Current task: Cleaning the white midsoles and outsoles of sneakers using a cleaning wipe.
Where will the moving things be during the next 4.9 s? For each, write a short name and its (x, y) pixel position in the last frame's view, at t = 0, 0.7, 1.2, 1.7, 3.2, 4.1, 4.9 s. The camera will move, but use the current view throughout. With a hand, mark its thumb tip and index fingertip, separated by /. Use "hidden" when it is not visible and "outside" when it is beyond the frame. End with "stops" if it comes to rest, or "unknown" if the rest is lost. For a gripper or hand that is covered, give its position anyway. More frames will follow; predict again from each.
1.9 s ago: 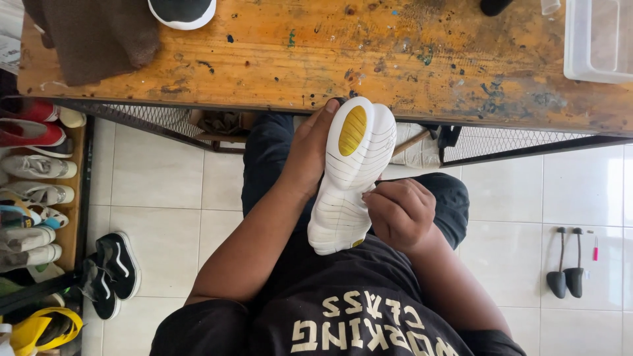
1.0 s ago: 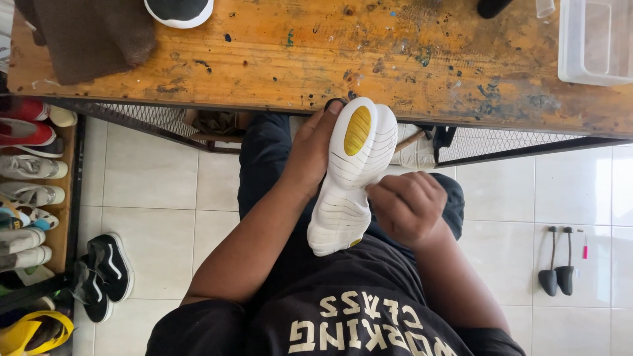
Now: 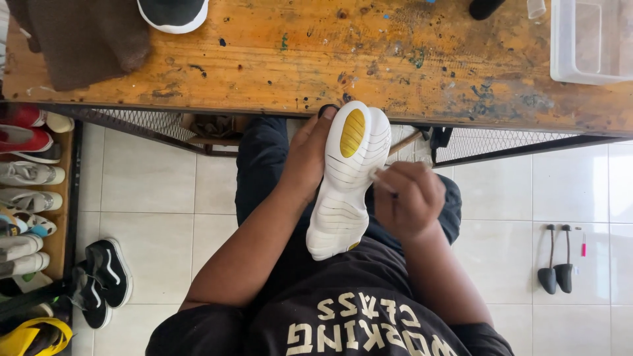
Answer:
small white cleaning wipe: (377, 174) (357, 188) (383, 165) (366, 182) hidden (368, 163) (366, 166)
left hand: (326, 113)/(345, 120) (334, 114)/(349, 122) (337, 113)/(354, 118) (336, 117)/(352, 123) (355, 123)/(368, 128) (342, 121)/(354, 128) (344, 120)/(354, 129)
right hand: (382, 179)/(379, 174) (361, 194)/(359, 194) (390, 167)/(387, 165) (376, 194)/(369, 190) (389, 193)/(385, 191) (373, 166)/(367, 168) (374, 170)/(371, 173)

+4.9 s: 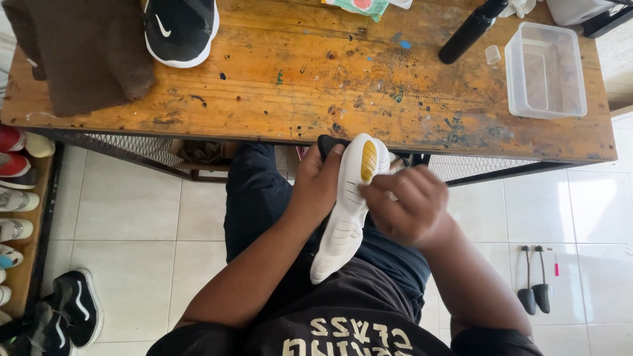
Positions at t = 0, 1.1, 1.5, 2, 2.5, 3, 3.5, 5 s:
small white cleaning wipe: (360, 187) (371, 188) (363, 209) (389, 192) (374, 202) (406, 206) (406, 177) (382, 185)
left hand: (339, 146)/(347, 154) (346, 148)/(349, 154) (350, 152)/(355, 155) (353, 157)/(362, 154) (347, 158)/(359, 156) (349, 163)/(360, 155) (345, 161)/(357, 153) (336, 160)/(348, 151)
right hand: (367, 191)/(364, 193) (373, 194)/(369, 196) (367, 210)/(366, 216) (393, 192)/(391, 194) (382, 207)/(379, 207) (412, 200)/(409, 197) (414, 170)/(407, 171) (379, 187)/(382, 192)

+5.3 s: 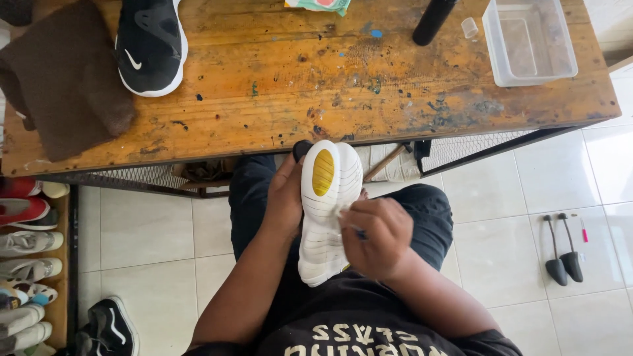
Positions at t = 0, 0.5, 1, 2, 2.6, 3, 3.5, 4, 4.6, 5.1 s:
black sneaker with white and yellow sole: (325, 214) (326, 216) (329, 212) (329, 208) (330, 208) (330, 206) (331, 205) (332, 206) stops
small white cleaning wipe: (341, 213) (342, 209) (353, 198) (349, 225) (349, 225) (349, 223) (345, 219) (345, 220) (352, 220) (349, 213)
right hand: (346, 222)/(343, 219) (352, 214)/(345, 216) (360, 202)/(355, 201) (355, 230)/(352, 234) (355, 231)/(352, 236) (356, 227)/(351, 230) (347, 222)/(347, 224) (347, 220)/(347, 223) (354, 224)/(353, 226) (351, 213)/(350, 218)

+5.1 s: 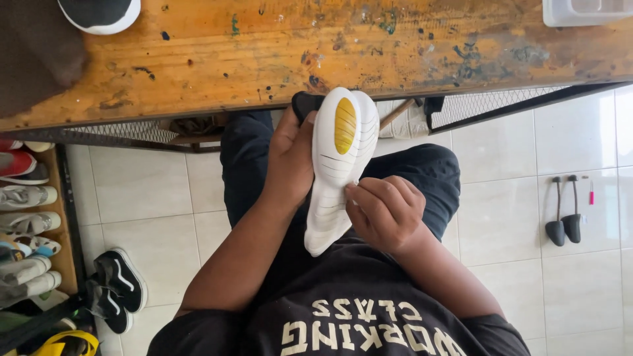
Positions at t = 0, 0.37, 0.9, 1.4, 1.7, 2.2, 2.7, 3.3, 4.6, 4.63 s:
small white cleaning wipe: (349, 186) (363, 195) (347, 197) (349, 197) (336, 195) (344, 194) (371, 186) (354, 176) (341, 188) (339, 189)
left hand: (312, 117)/(321, 106) (305, 116)/(317, 102) (296, 115)/(310, 106) (306, 117)/(316, 105) (312, 117)/(322, 104) (315, 115)/(327, 104) (305, 115)/(317, 99) (300, 115)/(310, 102) (304, 118)/(314, 104) (304, 119)/(314, 105)
right hand: (352, 186)/(350, 191) (370, 197)/(366, 194) (355, 198)/(350, 204) (355, 202)/(350, 204) (346, 197)/(338, 200) (352, 196)/(343, 198) (380, 181)/(378, 180) (359, 169)/(354, 171) (349, 195)/(342, 198) (349, 195)/(341, 198)

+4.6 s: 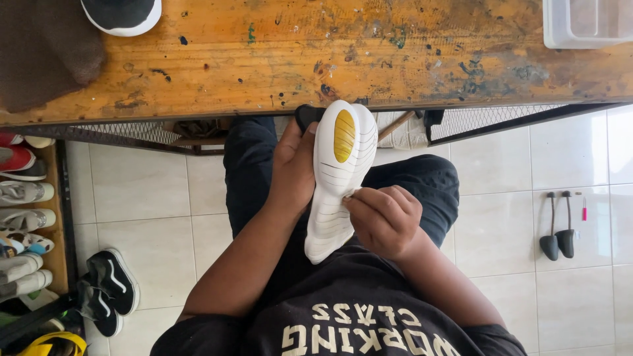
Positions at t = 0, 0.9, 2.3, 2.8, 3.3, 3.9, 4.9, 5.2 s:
black sneaker with white and yellow sole: (337, 182) (322, 173) hidden outside outside outside (338, 150) (352, 175)
small white cleaning wipe: (347, 196) (373, 188) (376, 177) (375, 177) (374, 178) (373, 178) (406, 188) (376, 237)
left hand: (315, 126)/(325, 113) (290, 121)/(301, 106) unknown
right hand: (357, 202)/(348, 204) (377, 189)/(374, 192) (378, 176)/(375, 177) (377, 175)/(375, 178) (376, 175)/(374, 177) (375, 175)/(373, 177) (411, 189)/(414, 190) (385, 240)/(381, 243)

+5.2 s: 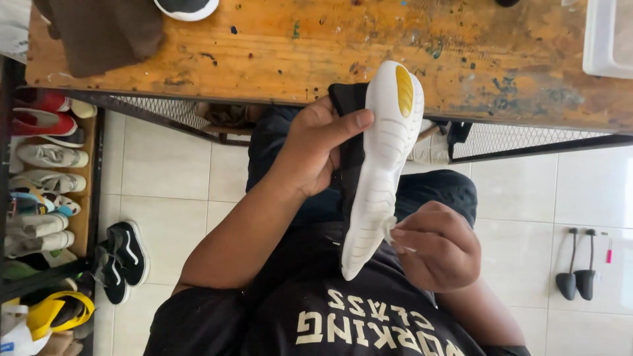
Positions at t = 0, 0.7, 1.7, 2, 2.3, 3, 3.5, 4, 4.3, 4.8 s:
black sneaker with white and yellow sole: (375, 166) (373, 172) (377, 175) (377, 174) (377, 175) (374, 176) (378, 180) (385, 180) (384, 178) (374, 177)
small white cleaning wipe: (390, 229) (375, 236) (354, 259) (353, 258) (372, 252) (411, 241) (368, 261) (372, 257) (369, 258) (375, 242)
left hand: (375, 108)/(368, 105) (377, 129)/(372, 102) (386, 136)/(378, 111) (386, 137)/(378, 112) (387, 139)/(380, 111) (379, 136)/(375, 109) (384, 141)/(378, 111) (394, 149)/(382, 117) (392, 146)/(384, 117) (381, 140)/(370, 116)
right hand: (398, 234)/(394, 236) (380, 235)/(375, 233) (364, 252)/(361, 254) (361, 256)/(356, 261) (359, 258)/(355, 262) (421, 238)/(420, 243) (373, 260)/(372, 267) (374, 258)/(376, 265) (370, 260)/(374, 265) (381, 243)/(378, 247)

